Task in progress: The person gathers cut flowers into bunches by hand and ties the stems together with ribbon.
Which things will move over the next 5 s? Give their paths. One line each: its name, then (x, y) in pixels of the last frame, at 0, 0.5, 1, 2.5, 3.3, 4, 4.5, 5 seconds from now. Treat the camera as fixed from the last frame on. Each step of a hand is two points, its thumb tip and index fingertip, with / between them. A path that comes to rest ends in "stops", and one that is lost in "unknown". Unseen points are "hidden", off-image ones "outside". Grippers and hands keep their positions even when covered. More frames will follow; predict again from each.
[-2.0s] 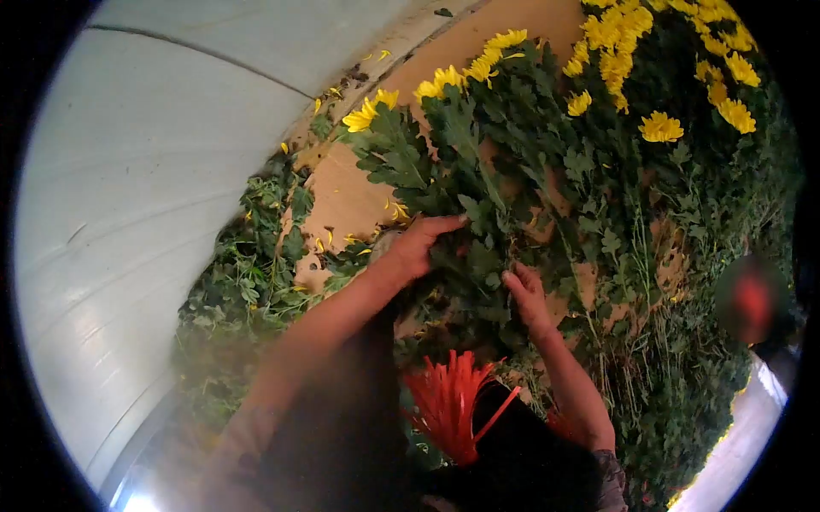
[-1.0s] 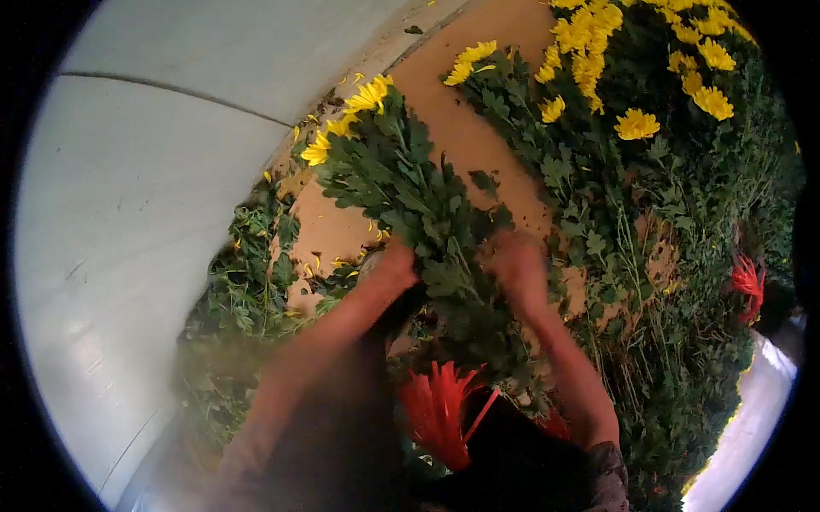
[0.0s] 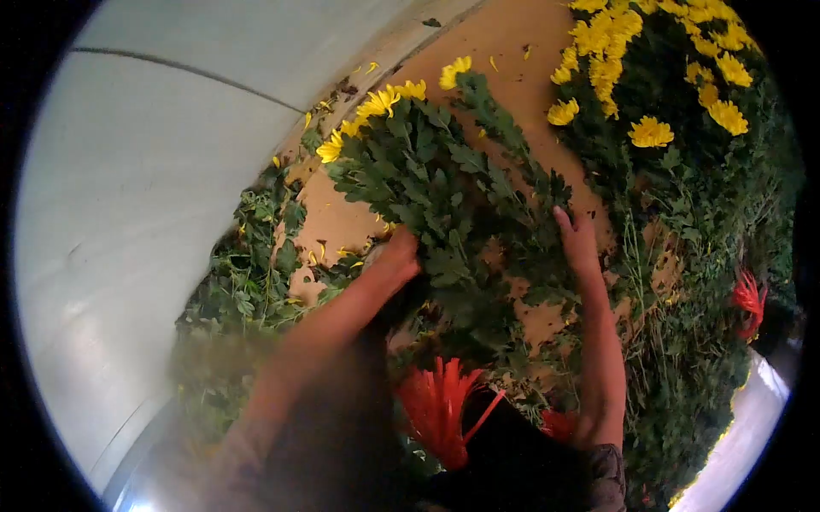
bunch of yellow chrysanthemums: (429, 215) (433, 206) (440, 223) (392, 225) (445, 214) (441, 219) (408, 226) (404, 217)
left hand: (428, 209)/(442, 209) (438, 232)/(445, 220) (432, 261)/(440, 230) (410, 242)/(412, 225) (440, 276)/(455, 250) (454, 292)/(470, 260) (424, 286)/(437, 260) (416, 222)/(421, 213)
right hand: (557, 209)/(564, 203) (514, 241)/(518, 232) (521, 237)/(535, 223) (540, 212)/(558, 195) (466, 204)/(477, 189) (464, 217)/(467, 204) (434, 235)/(443, 208) (537, 225)/(556, 182)

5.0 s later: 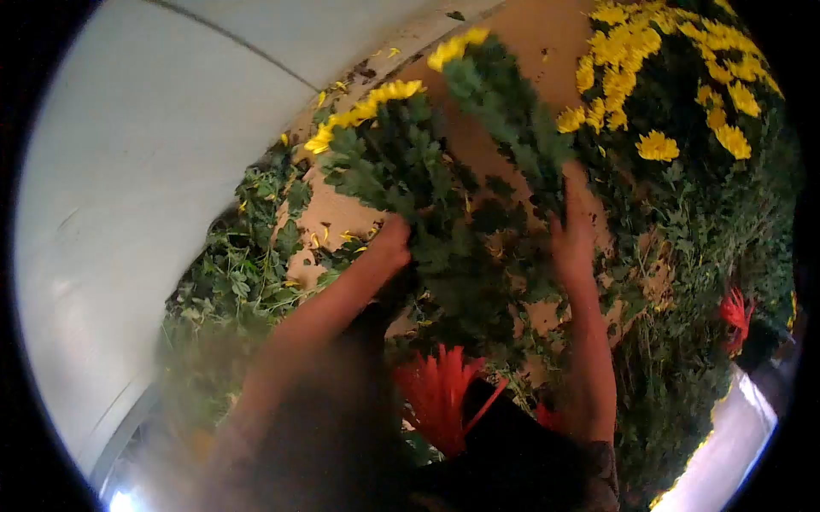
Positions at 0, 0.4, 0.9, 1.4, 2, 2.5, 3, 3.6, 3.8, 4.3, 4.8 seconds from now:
yellow chrysanthemum stem: hidden hidden hidden hidden hidden hidden hidden hidden (636, 210) (647, 231) (550, 240)
right hand: (545, 224)/(567, 184) (500, 288)/(494, 245) (475, 312)/(488, 271) (495, 307)/(501, 285) (462, 323)/(465, 303) (568, 226)/(578, 216) (618, 171)/(626, 154) (610, 165)/(622, 143) (614, 162)/(618, 142) (616, 184)/(616, 163) (473, 247)/(476, 231)

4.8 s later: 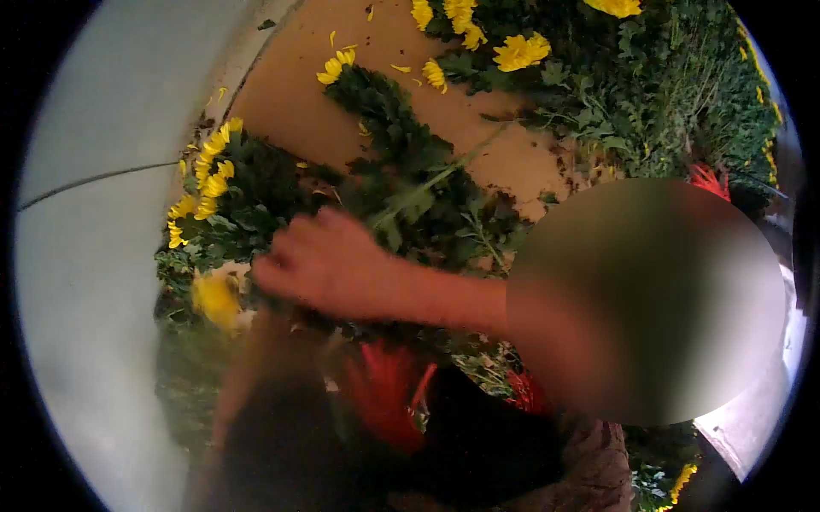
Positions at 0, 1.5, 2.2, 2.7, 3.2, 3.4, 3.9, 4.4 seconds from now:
bunch of yellow chrysanthemums: hidden (282, 229) (299, 223) (296, 247) (299, 250) (302, 246) (294, 245) (291, 243)
yellow chrysanthemum stem: (384, 218) (325, 242) hidden hidden hidden hidden hidden hidden
yellow chrysanthemum stem: (577, 122) (577, 122) (577, 122) (577, 122) (517, 141) (446, 133) (447, 145) (422, 152)
right hand: (296, 265)/(287, 250) (349, 276)/(347, 255) (277, 245)/(287, 197) (486, 137)/(509, 115) (465, 111)/(479, 94) (385, 92)/(405, 75) (480, 154)/(490, 120) (448, 196)/(466, 139)

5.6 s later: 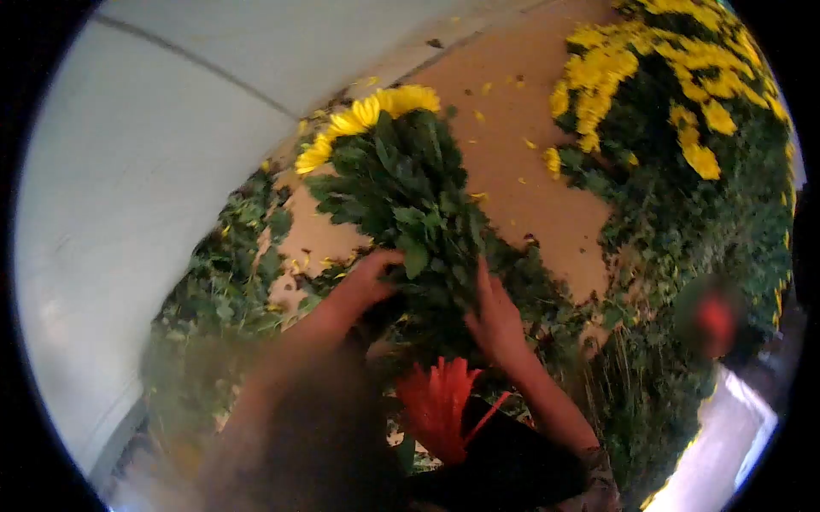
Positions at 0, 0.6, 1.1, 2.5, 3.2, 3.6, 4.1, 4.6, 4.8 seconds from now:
bunch of yellow chrysanthemums: (416, 218) (410, 230) (426, 223) outside outside outside outside outside outside
yellow chrysanthemum stem: (705, 224) (705, 235) (683, 318) hidden hidden hidden hidden hidden hidden
left hand: (401, 283)/(414, 258) (396, 270)/(400, 247) (434, 287)/(445, 242) outside outside outside/(419, 510) outside/(387, 509) outside outside
right hand: (469, 313)/(479, 258) (685, 205)/(703, 196) (674, 250)/(714, 208) outside outside outside outside outside outside

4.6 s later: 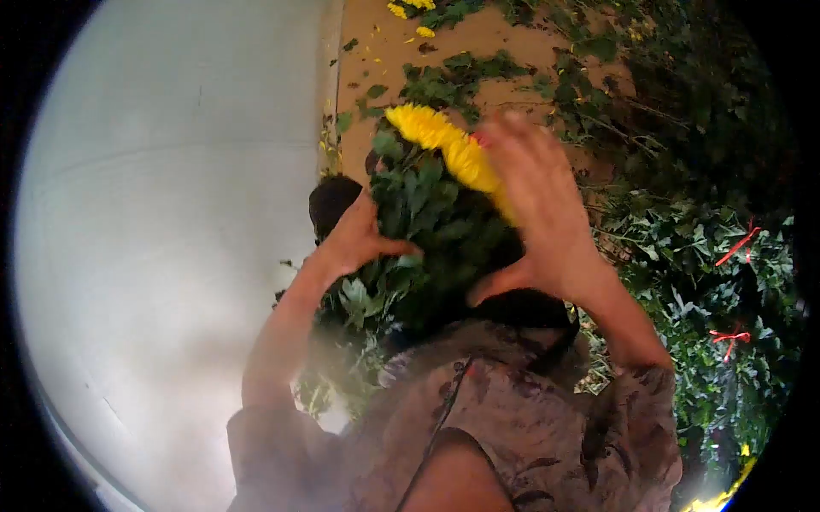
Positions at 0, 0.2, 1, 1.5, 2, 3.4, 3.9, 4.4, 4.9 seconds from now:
bunch of yellow chrysanthemums: (410, 237) (386, 254) (362, 253) (383, 236) (350, 223) (285, 317) (290, 335) stops
red ribbon strip: hidden hidden hidden hidden hidden hidden (321, 210) (330, 214) (355, 252)
left hand: (419, 248)/(400, 168) (385, 233)/(373, 175) (382, 281)/(327, 208) (380, 254)/(352, 207) (357, 276)/(341, 234) (297, 353)/(295, 300) (399, 261)/(370, 221) (380, 244)/(374, 236) (363, 269)/(349, 268)
right hand: (480, 278)/(467, 159) (439, 268)/(358, 213) (435, 236)/(381, 179) (407, 265)/(368, 229) (569, 184)/(566, 181) (370, 308)/(374, 297) (330, 269)/(332, 259) (316, 231)/(325, 225) (361, 232)/(369, 244)

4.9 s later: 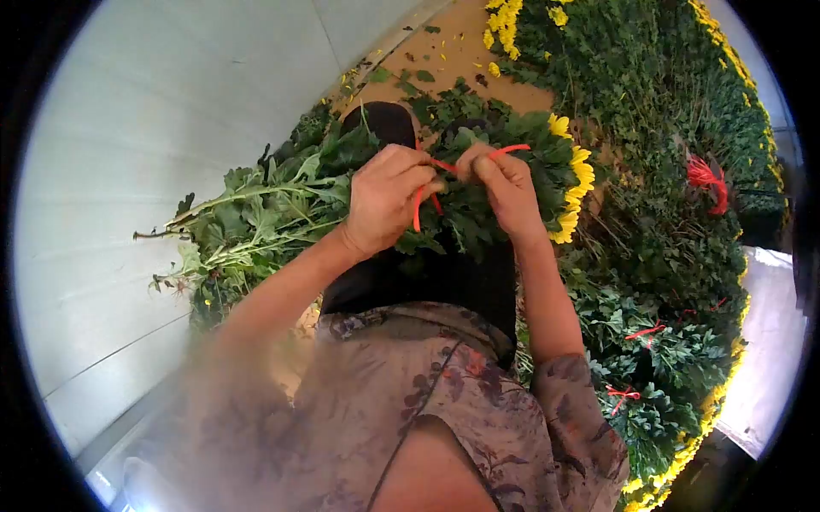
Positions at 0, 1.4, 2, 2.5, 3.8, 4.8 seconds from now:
bunch of yellow chrysanthemums: (391, 198) (391, 198) (391, 198) (391, 198) (418, 195) (422, 190)
red ribbon strip: (448, 169) (454, 183) (447, 191) (454, 184) (446, 198) (437, 169)
left hand: (436, 188)/(432, 178) (351, 144)/(344, 135) (428, 198)/(424, 171) (438, 179)/(431, 174) (463, 131)/(452, 139) (447, 192)/(448, 191)
right hand: (478, 158)/(467, 172) (479, 209)/(485, 208) (468, 202)/(470, 198) (474, 198)/(475, 195) (451, 232)/(463, 224) (463, 192)/(466, 175)

